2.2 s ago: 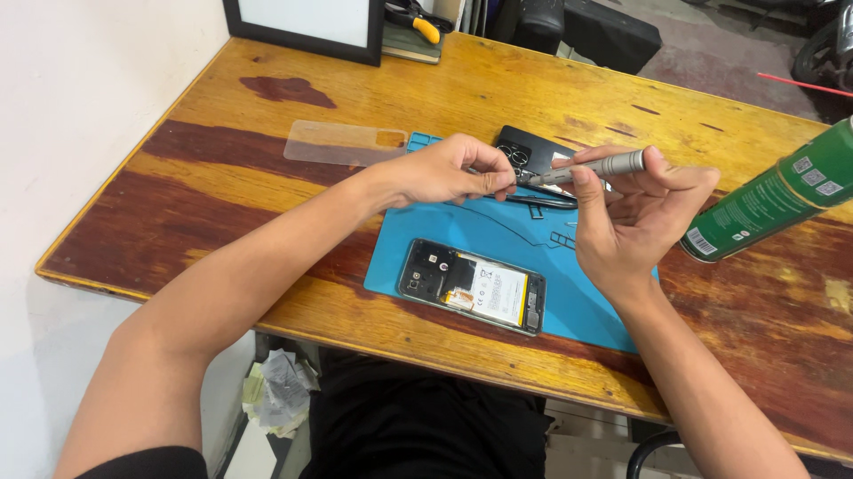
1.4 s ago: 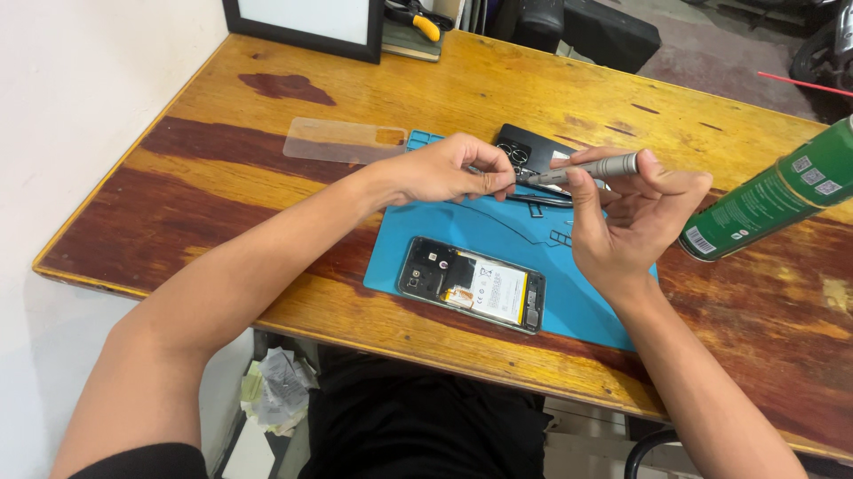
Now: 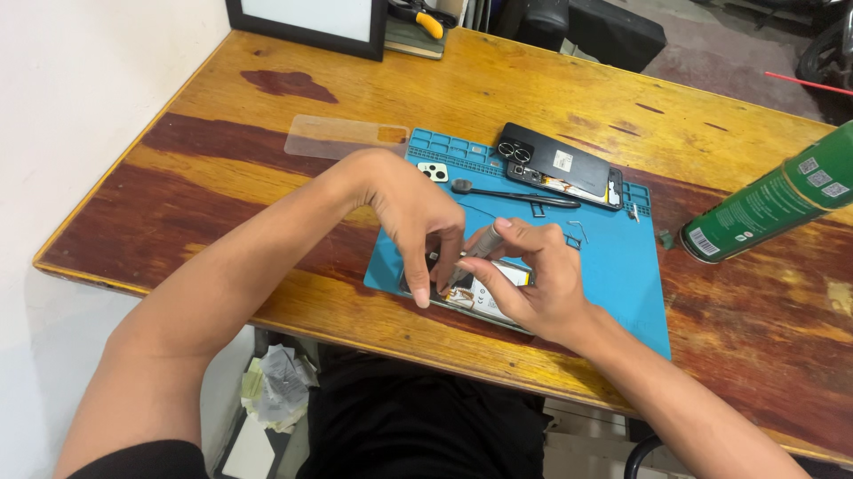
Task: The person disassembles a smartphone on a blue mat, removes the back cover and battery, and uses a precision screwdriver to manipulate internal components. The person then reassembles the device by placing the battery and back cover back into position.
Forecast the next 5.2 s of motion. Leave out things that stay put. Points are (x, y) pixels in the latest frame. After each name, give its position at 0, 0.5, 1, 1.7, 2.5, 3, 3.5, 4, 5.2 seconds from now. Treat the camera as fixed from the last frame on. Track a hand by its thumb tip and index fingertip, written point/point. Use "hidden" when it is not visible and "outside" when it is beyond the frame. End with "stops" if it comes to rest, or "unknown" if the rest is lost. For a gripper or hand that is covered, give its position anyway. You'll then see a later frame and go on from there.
silver precision screwdriver: (476, 254) (472, 261) (464, 266) (455, 266) (463, 276) (461, 272) (453, 275) (469, 255) (594, 163)
left hand: (416, 308)/(429, 294) (421, 307)/(431, 294) (421, 302)/(435, 291) (430, 167)/(434, 162) (454, 165)/(462, 159) (465, 160)/(453, 156) (457, 154)/(454, 153) (482, 134)/(476, 153) (498, 195)/(491, 189)
right hand: (468, 266)/(498, 227) (461, 273)/(490, 239) (455, 285)/(480, 241) (467, 303)/(476, 252) (478, 321)/(483, 262) (474, 307)/(475, 257) (462, 312)/(463, 256) (467, 282)/(484, 233) (574, 174)/(638, 149)

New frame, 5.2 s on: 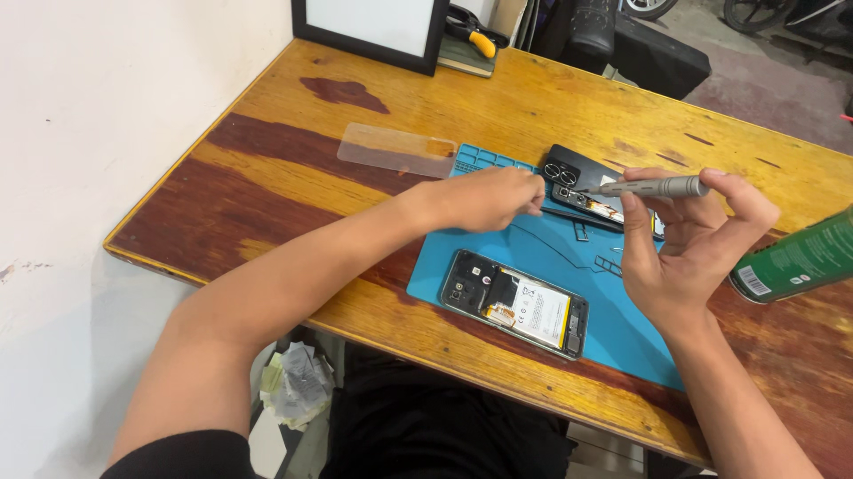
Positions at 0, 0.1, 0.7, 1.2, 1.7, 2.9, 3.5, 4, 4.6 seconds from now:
silver precision screwdriver: (649, 188) (656, 187) (662, 188) (673, 185) (666, 188) (650, 183) (522, 200) (509, 214) (496, 223)
left hand: (537, 212)/(531, 205) (541, 207)/(536, 203) (563, 148)/(554, 174) (562, 154)/(557, 179) (578, 168)/(578, 194) (567, 173)/(555, 201) (485, 259)/(441, 231) (450, 275)/(452, 258) (459, 176)/(466, 168)
right hand: (625, 197)/(699, 178) (631, 194)/(707, 174) (637, 194)/(715, 177) (646, 189)/(730, 184) (640, 195)/(719, 190) (625, 192)/(700, 180) (509, 216)/(546, 179) (497, 229)/(531, 192) (496, 245)/(518, 194)

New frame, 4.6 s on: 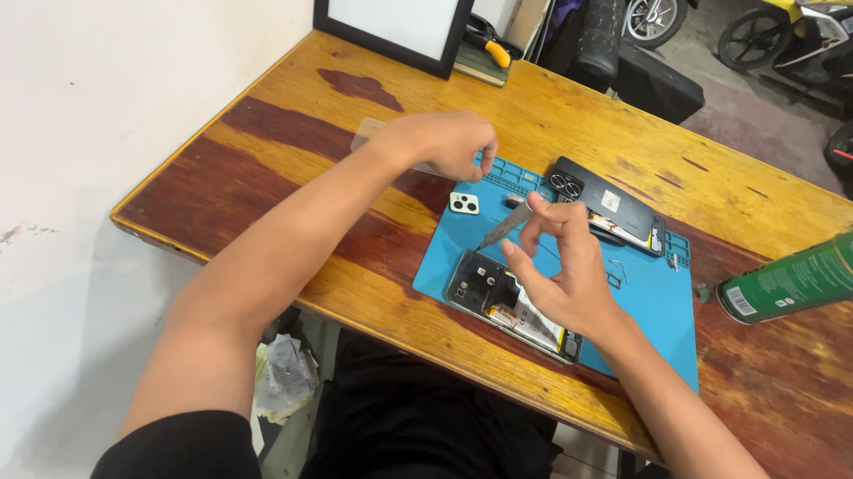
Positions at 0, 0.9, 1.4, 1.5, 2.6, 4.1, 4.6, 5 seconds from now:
silver precision screwdriver: (508, 225) (505, 225) (512, 215) (520, 213) (513, 225) (520, 228) (659, 162) (654, 169)
left hand: (472, 178)/(478, 171) (489, 189)/(506, 197) (497, 168)/(514, 172) (499, 171)/(516, 179) (517, 177)/(513, 169) (542, 150)/(524, 157) (555, 157)/(556, 164) (565, 154)/(570, 169)
right hand: (506, 247)/(532, 198) (497, 258)/(522, 195) (507, 242)/(540, 185) (513, 234)/(546, 183) (506, 253)/(535, 196) (507, 241)/(543, 201) (634, 170)/(705, 151) (633, 179)/(704, 171)

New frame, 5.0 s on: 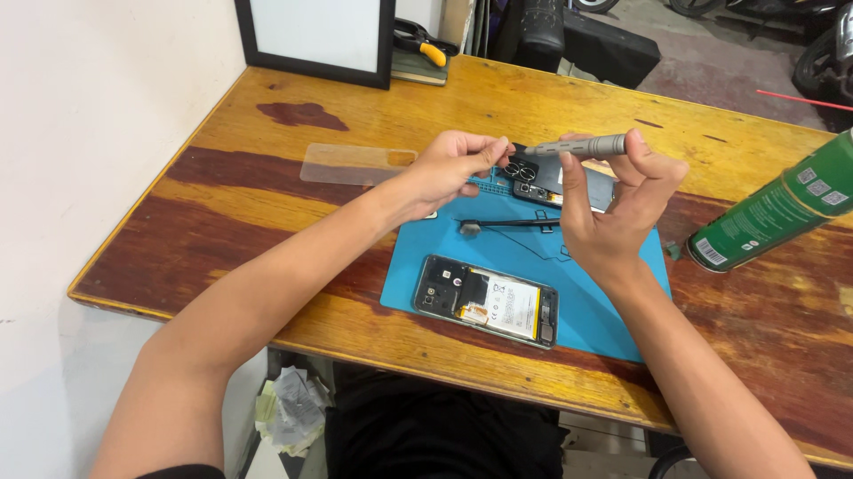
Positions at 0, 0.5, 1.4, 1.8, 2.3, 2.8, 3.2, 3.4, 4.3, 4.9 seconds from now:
silver precision screwdriver: (581, 146) (577, 147) (580, 145) (527, 176) (460, 236) (449, 248) (449, 250) (443, 257) (432, 263) (435, 260)
left hand: (505, 144)/(515, 156) (507, 146)/(520, 156) (507, 151)/(514, 161) (471, 205)/(457, 217) (413, 302)/(412, 287) (412, 315)/(406, 286) (413, 314)/(403, 287) (425, 252)/(439, 263) (406, 155)/(420, 157) (401, 159)/(411, 158)
right hand: (566, 159)/(624, 142) (565, 158)/(620, 142) (566, 157)/(622, 140) (520, 190)/(563, 153) (457, 256)/(479, 205) (446, 266)/(465, 222) (447, 270)/(465, 225) (441, 275)/(462, 234) (453, 296)/(437, 237) (459, 295)/(447, 234)

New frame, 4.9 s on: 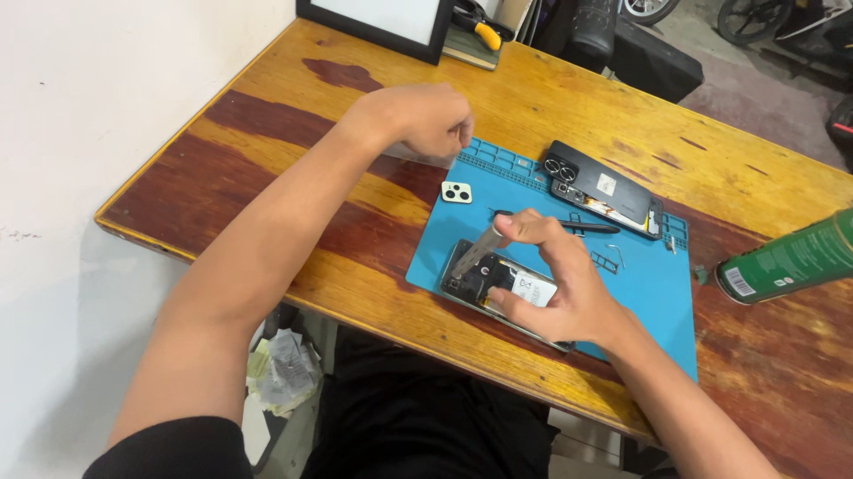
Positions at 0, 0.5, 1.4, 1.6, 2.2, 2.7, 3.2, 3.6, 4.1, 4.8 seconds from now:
silver precision screwdriver: (478, 250) (476, 263) (584, 168) (594, 167) (562, 198) (536, 222) (527, 239) (519, 257) (507, 270) (496, 276)
pale square camera lens cover: (456, 192) (456, 192) (460, 194) (457, 194) (520, 198) (494, 217) (484, 234) (474, 263) (469, 283) (463, 283)
left hand: (448, 143)/(457, 144) (465, 180)/(467, 158) (448, 207)/(460, 181) (460, 201)/(465, 182) (519, 194)/(509, 187) (502, 210)/(506, 206) (514, 213)/(500, 213) (514, 182)/(484, 192) (501, 186)/(473, 175) (500, 188)/(472, 177)
right hand: (495, 290)/(498, 226) (461, 290)/(489, 233) (573, 192)/(560, 162) (580, 192)/(559, 166) (507, 236)/(541, 182) (501, 244)/(517, 199) (490, 259)/(509, 228) (481, 288)/(501, 263) (474, 310)/(493, 279) (474, 300)/(473, 275)

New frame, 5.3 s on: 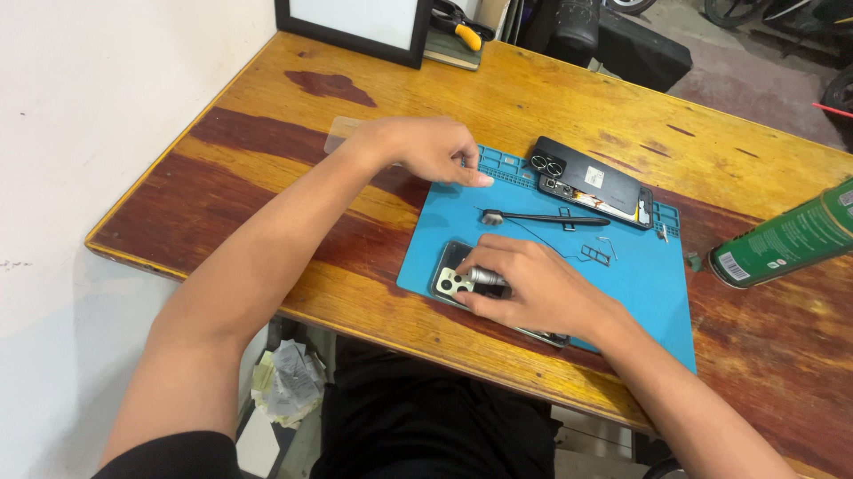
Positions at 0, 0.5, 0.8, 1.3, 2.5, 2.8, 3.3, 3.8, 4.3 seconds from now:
silver precision screwdriver: (486, 277) (506, 289) (501, 293) (499, 293) (628, 230) (631, 228) (638, 226) stops
black cleaning brush: (545, 218) (545, 218) (545, 218) (545, 218) (545, 218) (575, 215) (552, 256) (561, 235) (624, 192)
left hand: (487, 189)/(460, 180) (448, 264)/(442, 218) (441, 267)/(423, 220) (438, 268)/(425, 222) (487, 201)/(480, 181) (474, 187)/(474, 185) (486, 225)/(484, 216) (494, 236)/(482, 209) (470, 323)/(504, 249)
right hand: (464, 301)/(462, 277) (494, 307)/(479, 293) (494, 307)/(476, 292) (493, 309)/(480, 295) (600, 244)/(604, 229) (562, 240)/(562, 221) (590, 224)/(598, 210) (578, 248)/(579, 240) (654, 203)/(655, 199)

